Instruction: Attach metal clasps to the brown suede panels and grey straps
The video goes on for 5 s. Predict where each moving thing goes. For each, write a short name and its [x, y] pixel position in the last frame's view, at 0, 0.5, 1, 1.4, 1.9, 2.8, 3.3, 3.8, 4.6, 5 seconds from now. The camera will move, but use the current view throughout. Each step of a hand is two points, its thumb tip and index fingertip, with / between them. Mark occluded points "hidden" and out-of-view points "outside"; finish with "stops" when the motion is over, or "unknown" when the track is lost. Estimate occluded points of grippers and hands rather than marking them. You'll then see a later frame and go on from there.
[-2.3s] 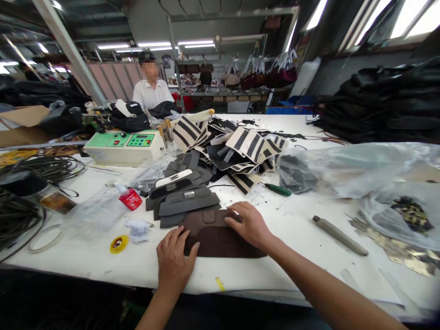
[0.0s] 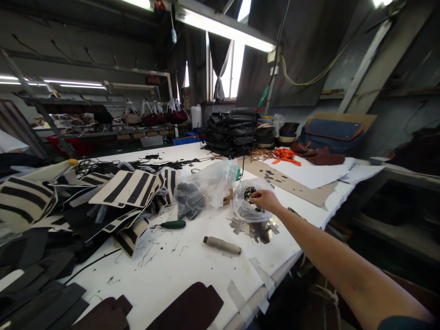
metal clasp: hidden [188, 259] [180, 306] outside outside outside outside outside outside hidden
right hand: [250, 200]/[252, 199] [190, 254]/[192, 250] [176, 307]/[181, 297] outside outside outside outside outside outside unknown

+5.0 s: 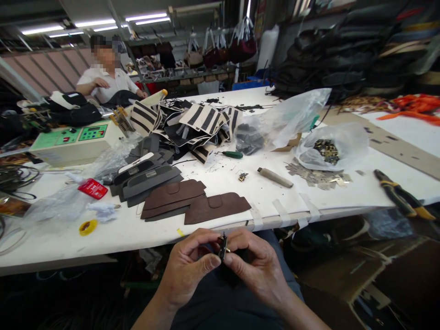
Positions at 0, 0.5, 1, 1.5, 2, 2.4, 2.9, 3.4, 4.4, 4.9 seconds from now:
brown suede panel with grey backing: [217, 207] [217, 207] [218, 204] [213, 213] [217, 216] [216, 227] [217, 232] [221, 224] [228, 237] [227, 245]
metal clasp: [223, 247] [221, 246] [224, 205] [224, 205] [228, 209] [229, 216] [231, 220] [229, 221] [227, 245] [224, 253]
left hand: [219, 257]/[219, 239] [215, 258]/[216, 240] [212, 210]/[210, 197] [213, 206]/[218, 204] [217, 214]/[225, 207] [218, 223]/[229, 214] [221, 226]/[228, 221] [221, 227]/[231, 220] [219, 239]/[227, 237] [217, 248]/[226, 248]
right hand: [224, 255]/[226, 258] [221, 255]/[223, 259] [224, 206]/[226, 211] [224, 206]/[226, 210] [229, 212]/[231, 217] [230, 220]/[233, 227] [232, 224]/[236, 230] [232, 223]/[236, 231] [233, 242]/[237, 239] [229, 251]/[240, 252]

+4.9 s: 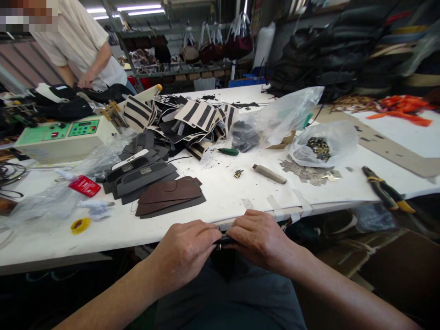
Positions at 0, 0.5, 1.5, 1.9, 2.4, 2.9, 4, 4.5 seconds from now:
brown suede panel with grey backing: [223, 238] [218, 235] [213, 242] [213, 236] [217, 224] [218, 241] hidden hidden
left hand: [213, 241]/[221, 241] [209, 238]/[214, 231] [210, 247]/[206, 251] [207, 242]/[209, 244] [208, 241]/[212, 236] [227, 279]/[227, 241] unknown
right hand: [224, 244]/[235, 245] [224, 240]/[235, 245] [223, 251]/[221, 247] [226, 241]/[215, 236] [216, 238]/[219, 229] [229, 230]/[222, 228] [298, 187]/[294, 187] [304, 171]/[307, 172]

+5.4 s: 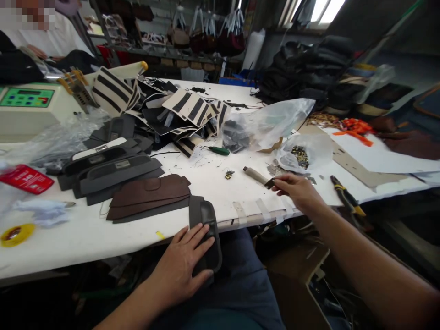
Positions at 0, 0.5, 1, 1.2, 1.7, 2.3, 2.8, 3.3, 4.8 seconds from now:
brown suede panel with grey backing: [205, 238] [206, 239] [205, 238] [206, 236] [207, 235] [206, 233] [205, 232] [204, 233] [217, 269]
grey cylindrical hand tool: [258, 177] [258, 177] [258, 177] [258, 177] [259, 175] [221, 205] [217, 208] [215, 210] [238, 250]
small flat metal backing plate: [270, 183] [207, 224] [208, 226] [210, 228] [213, 229] [211, 228] [210, 228] hidden hidden
left hand: [207, 268]/[216, 239] [204, 264]/[208, 241] [204, 261]/[212, 233] [210, 263]/[214, 232] [212, 279]/[214, 231] [211, 271]/[212, 231] [211, 267]/[212, 231] [210, 267]/[212, 230] [212, 273]/[212, 255]
right hand: [272, 182]/[271, 182] [211, 224]/[210, 225] [212, 225]/[209, 227] [214, 221]/[211, 217] [255, 174]/[256, 166] [217, 183]/[220, 196] [207, 188]/[214, 202] [200, 198]/[208, 212] [241, 270]/[236, 266]

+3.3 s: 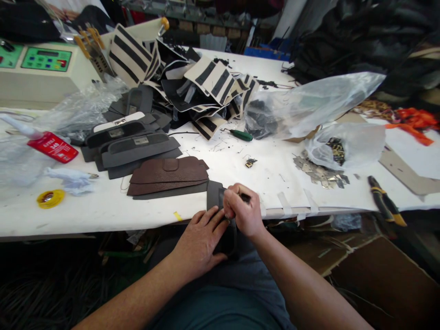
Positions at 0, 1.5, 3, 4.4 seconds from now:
brown suede panel with grey backing: [221, 222] [234, 258] [235, 237] [210, 205]
grey cylindrical hand tool: [239, 202] [259, 247] [243, 204] [299, 181]
left hand: [226, 256]/[231, 221] [231, 264]/[230, 246] [232, 225]/[233, 232] [208, 201]/[198, 213]
right hand: [227, 187]/[233, 203] [264, 267]/[258, 262] [238, 193]/[243, 208] [282, 181]/[284, 172]

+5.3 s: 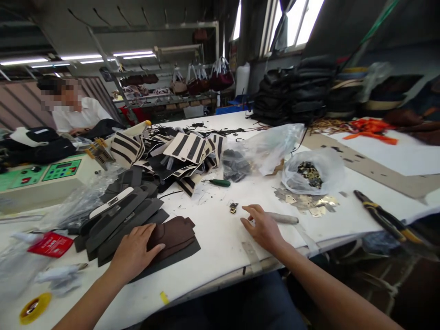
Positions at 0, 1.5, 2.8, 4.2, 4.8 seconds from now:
brown suede panel: [162, 240] [168, 297] stops
metal clasp: [234, 208] [215, 267] [213, 283] [211, 281] [209, 297]
left hand: [160, 243]/[154, 227] [215, 309]/[213, 295] [218, 326]/[220, 308] [213, 324]/[214, 301] [203, 319]/[205, 305]
right hand: [244, 218]/[242, 209] [228, 282]/[216, 282] [220, 325]/[218, 281] outside/[218, 309] [214, 316]/[205, 305]

